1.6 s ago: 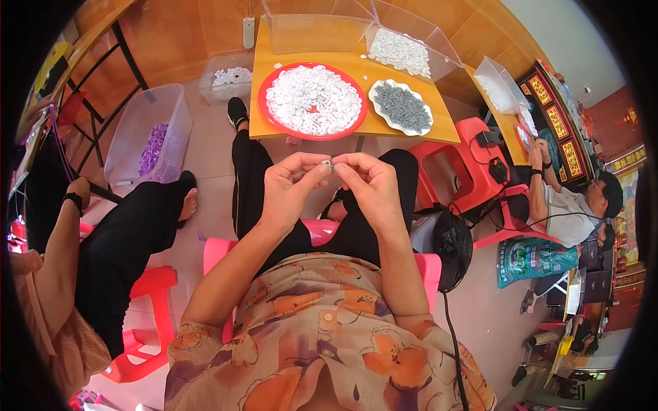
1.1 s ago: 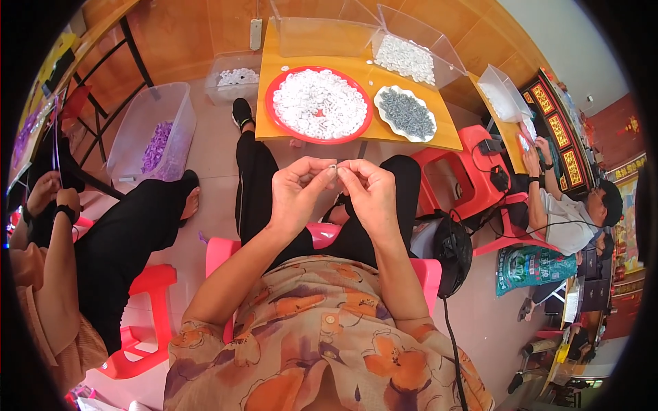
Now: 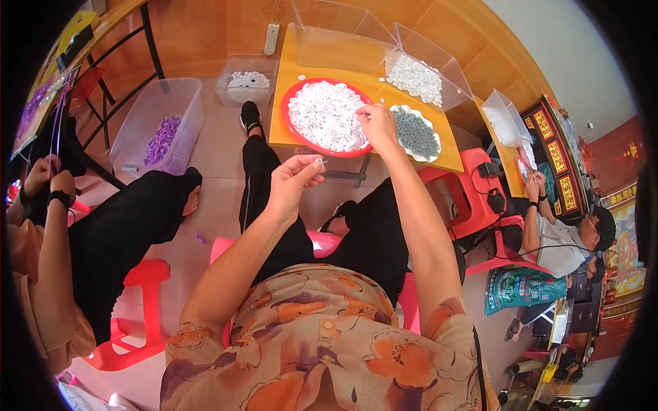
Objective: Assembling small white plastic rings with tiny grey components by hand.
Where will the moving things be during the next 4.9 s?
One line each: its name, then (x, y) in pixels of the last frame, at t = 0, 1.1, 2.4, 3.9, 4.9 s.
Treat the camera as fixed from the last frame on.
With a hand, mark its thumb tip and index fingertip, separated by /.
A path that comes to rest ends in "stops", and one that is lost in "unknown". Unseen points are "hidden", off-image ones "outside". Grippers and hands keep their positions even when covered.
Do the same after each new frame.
right hand: (361, 126)/(359, 122) (335, 119)/(332, 114) (320, 141)/(321, 137) (342, 166)/(335, 156) (338, 172)/(333, 161)

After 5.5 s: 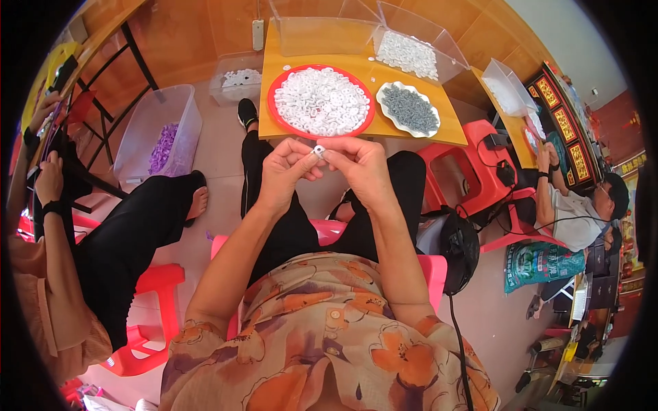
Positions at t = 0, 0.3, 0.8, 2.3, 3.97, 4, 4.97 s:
left hand: (311, 163)/(312, 159) (314, 169)/(327, 158) (305, 163)/(320, 154) (301, 165)/(307, 166) (304, 155)/(309, 150) (304, 156)/(309, 151) (306, 161)/(312, 159)
right hand: (326, 161)/(322, 150) (325, 165)/(339, 156) (318, 160)/(326, 154) (328, 114)/(325, 111) (430, 138)/(434, 141) (435, 139)/(439, 144) (421, 136)/(424, 133)

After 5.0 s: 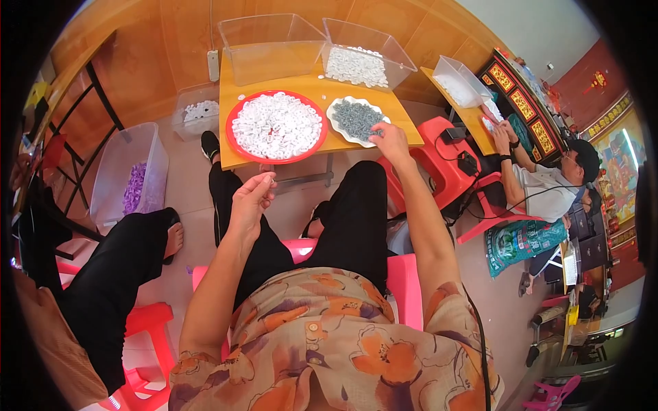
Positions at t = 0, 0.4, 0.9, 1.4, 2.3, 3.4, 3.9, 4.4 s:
right hand: (374, 144)/(376, 140) (369, 138)/(370, 136) (372, 136)/(372, 135) (367, 137)/(365, 135) (364, 133)/(364, 133) (288, 189)/(289, 174) (291, 188)/(293, 173) (292, 190)/(297, 173)

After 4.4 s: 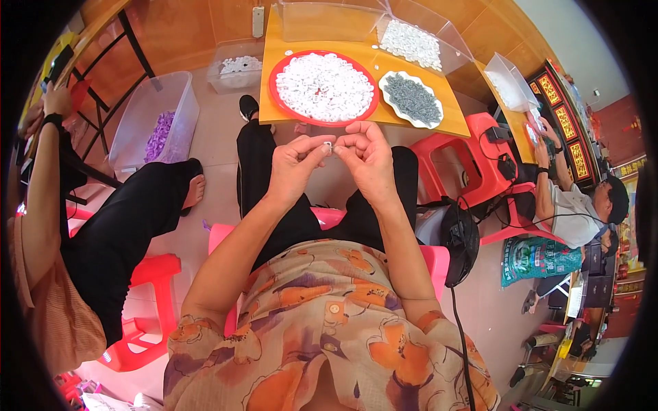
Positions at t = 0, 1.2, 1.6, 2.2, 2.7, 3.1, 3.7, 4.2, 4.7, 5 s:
small white plastic ring: (328, 146) (329, 146) (329, 145) (323, 141) (320, 139) (318, 139) stops
tiny grey pin: (333, 147) (333, 148) (332, 146) (329, 140) (325, 137) (323, 138) stops
left hand: (327, 157)/(332, 145) (328, 158)/(333, 147) (328, 160)/(332, 148) (320, 152)/(326, 142) (317, 149)/(324, 141) stops
right hand: (338, 156)/(347, 138) (340, 156)/(336, 155) (338, 156)/(335, 156) (342, 143)/(339, 144) (346, 103)/(351, 101) (345, 107)/(344, 105) (343, 109)/(344, 106) (341, 99)/(340, 94) (339, 107)/(338, 103) (347, 99)/(343, 97)

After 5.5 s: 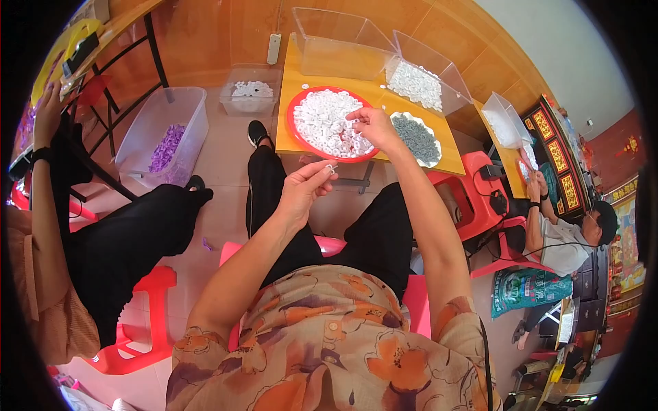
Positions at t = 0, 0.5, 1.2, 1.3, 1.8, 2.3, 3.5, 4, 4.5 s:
small white plastic ring: (330, 169) (332, 166) (326, 160) (325, 159) (342, 141) (354, 128) (318, 154) (332, 162) (329, 160)
small white plastic cap: hidden hidden (347, 126) (344, 125) (343, 132) (359, 126) (341, 139) (342, 158) (345, 159)
left hand: (326, 178)/(332, 170) (326, 174)/(332, 172) (322, 170)/(327, 167) (320, 168)/(326, 164) (336, 150)/(341, 146) (347, 136)/(349, 133) (315, 164)/(319, 160) (327, 171)/(332, 166) (324, 168)/(330, 164)
right hand: (355, 134)/(350, 127) (363, 134)/(357, 127) (353, 135)/(347, 130) (351, 136)/(344, 130) (349, 142)/(341, 136) (363, 133)/(357, 129) (343, 144)/(342, 143) (348, 170)/(342, 162) (350, 169)/(346, 160)

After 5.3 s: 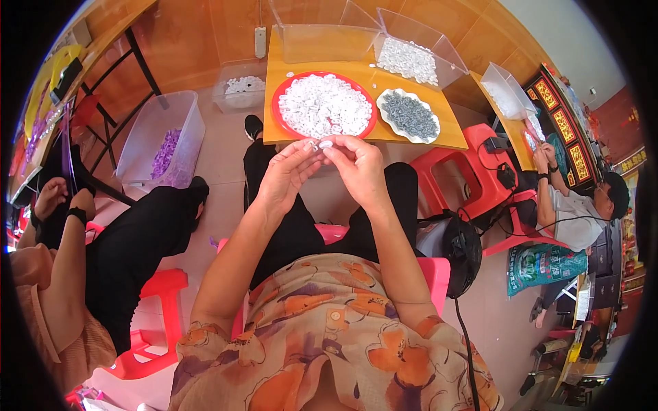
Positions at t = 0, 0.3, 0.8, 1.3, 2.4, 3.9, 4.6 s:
small white plastic cap: (326, 145) (328, 142) (334, 142) (329, 144) (319, 145) (317, 153) (308, 153)
left hand: (305, 155)/(311, 150) (304, 154)/(310, 149) (311, 157)/(317, 152) (314, 158)/(318, 154) (315, 161)/(318, 156) (311, 169)/(329, 153) (304, 165)/(319, 155)
right hand: (329, 158)/(326, 149) (332, 153)/(329, 146) (337, 151)/(332, 142) (332, 153)/(329, 144) (328, 157)/(326, 149) (327, 164)/(333, 149) (318, 168)/(339, 169)

